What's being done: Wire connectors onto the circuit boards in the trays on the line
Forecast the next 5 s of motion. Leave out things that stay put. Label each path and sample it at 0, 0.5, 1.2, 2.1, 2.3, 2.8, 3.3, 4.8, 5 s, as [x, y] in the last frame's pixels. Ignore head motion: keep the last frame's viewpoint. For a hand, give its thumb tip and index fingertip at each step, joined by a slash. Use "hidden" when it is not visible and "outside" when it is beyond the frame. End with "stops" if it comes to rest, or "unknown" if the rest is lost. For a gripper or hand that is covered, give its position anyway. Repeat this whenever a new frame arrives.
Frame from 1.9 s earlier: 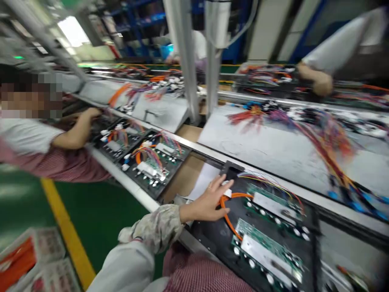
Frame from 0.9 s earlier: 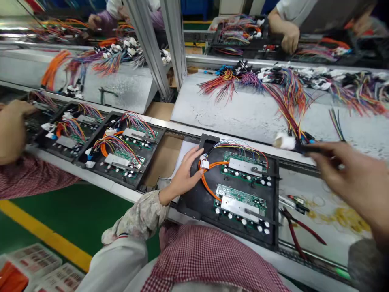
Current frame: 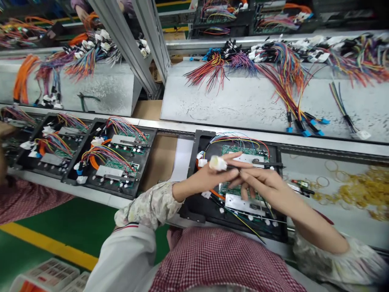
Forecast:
white-connector harness with short multicolored wires: [236, 165] [218, 142] [216, 141] [214, 140] [214, 140] [214, 140] [214, 140] [211, 138] [211, 138]
left hand: [241, 175]/[251, 165] [222, 138]/[222, 141] [216, 138]/[221, 134] [216, 137]/[220, 133] [216, 137]/[220, 133] [215, 137]/[219, 133] [214, 136]/[219, 134] [212, 135]/[214, 135] [212, 134]/[214, 135]
right hand: [242, 173]/[237, 189] [239, 155]/[245, 167] [248, 148]/[245, 148] [246, 148]/[244, 148] [247, 148]/[245, 148] [247, 149]/[245, 149] [246, 147]/[246, 145] [230, 147]/[228, 150] [230, 148]/[228, 151]

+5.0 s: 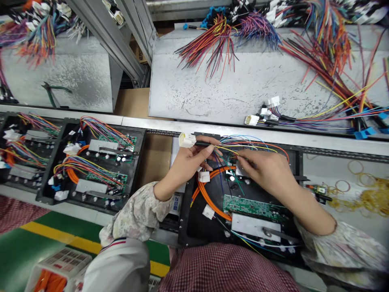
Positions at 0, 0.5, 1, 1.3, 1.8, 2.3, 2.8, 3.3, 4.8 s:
left hand: [217, 147]/[219, 144] [215, 146]/[217, 143] [216, 147]/[218, 146] [217, 147]/[218, 144] [216, 147]/[218, 143] [218, 147]/[218, 148] [216, 146]/[218, 146] [216, 145]/[217, 145] [220, 164]/[214, 151]
right hand: [239, 158]/[235, 159] [240, 162]/[238, 154] [239, 156]/[236, 156] [239, 157]/[236, 158] [237, 158]/[235, 161] [245, 155]/[241, 152] [240, 155]/[237, 154] [243, 155]/[240, 152] [228, 142]/[232, 144]

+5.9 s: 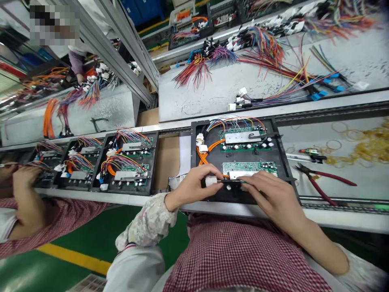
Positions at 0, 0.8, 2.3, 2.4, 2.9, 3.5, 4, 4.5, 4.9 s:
white-connector harness with short multicolored wires: [233, 182] [208, 167] [210, 169] [210, 169] [210, 169] [206, 165] stops
left hand: [224, 187]/[226, 176] [206, 163]/[210, 159] [207, 164]/[211, 161] [207, 164]/[211, 161] [206, 166]/[211, 161] [203, 162]/[207, 159] stops
right hand: [245, 185]/[237, 183] [231, 169]/[230, 169] [231, 164]/[229, 164] [231, 164]/[229, 164] [230, 165]/[228, 164] [229, 170]/[229, 165] [228, 167]/[228, 169] stops

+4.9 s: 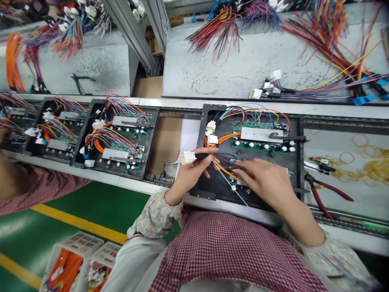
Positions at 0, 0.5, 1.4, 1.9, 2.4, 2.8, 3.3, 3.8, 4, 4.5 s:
white-connector harness with short multicolored wires: [215, 159] [216, 159] [217, 158] [224, 155] [224, 155] [224, 155] [220, 155] [219, 150] stops
left hand: [215, 157]/[218, 151] [216, 157]/[219, 154] [216, 158]/[220, 153] [217, 157]/[220, 154] [218, 156]/[221, 152] [218, 156]/[220, 152] [217, 156]/[220, 155] [207, 164]/[212, 154] stops
right hand: [237, 170]/[236, 167] [239, 168]/[236, 167] [237, 168]/[233, 169] [264, 165]/[264, 168] [258, 164]/[254, 163] [257, 164]/[256, 161] [242, 174]/[244, 177] [241, 165]/[238, 164] [242, 165]/[238, 165] [239, 164]/[239, 165]

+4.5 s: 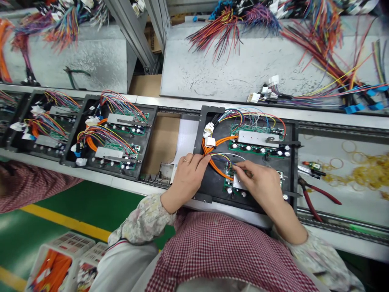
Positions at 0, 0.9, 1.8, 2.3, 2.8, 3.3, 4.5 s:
white-connector harness with long multicolored wires: [294, 97] [302, 84] [303, 67] [301, 78] stops
blue-connector harness with red, orange and yellow wires: hidden hidden hidden [340, 75] hidden [255, 131] [235, 119]
right hand: [235, 167]/[235, 168] [288, 87]/[293, 84] [307, 74]/[297, 68] [353, 89]/[347, 83] outside [268, 138]/[258, 144] [298, 127]/[293, 132]

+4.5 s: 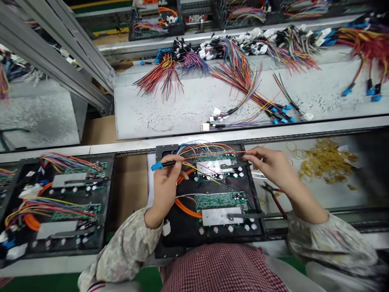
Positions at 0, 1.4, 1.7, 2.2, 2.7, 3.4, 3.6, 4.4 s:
blue-connector harness with red, orange and yellow wires: [191, 160] [191, 158] [190, 158] [190, 153] [189, 151] [184, 157] [184, 158] [188, 153]
right hand: [245, 156]/[245, 157] [231, 150]/[234, 151] [235, 172]/[236, 165] [243, 159]/[239, 158] [235, 160]/[235, 157] [194, 163]/[191, 162] [194, 163]/[191, 163] [242, 158]/[249, 162]

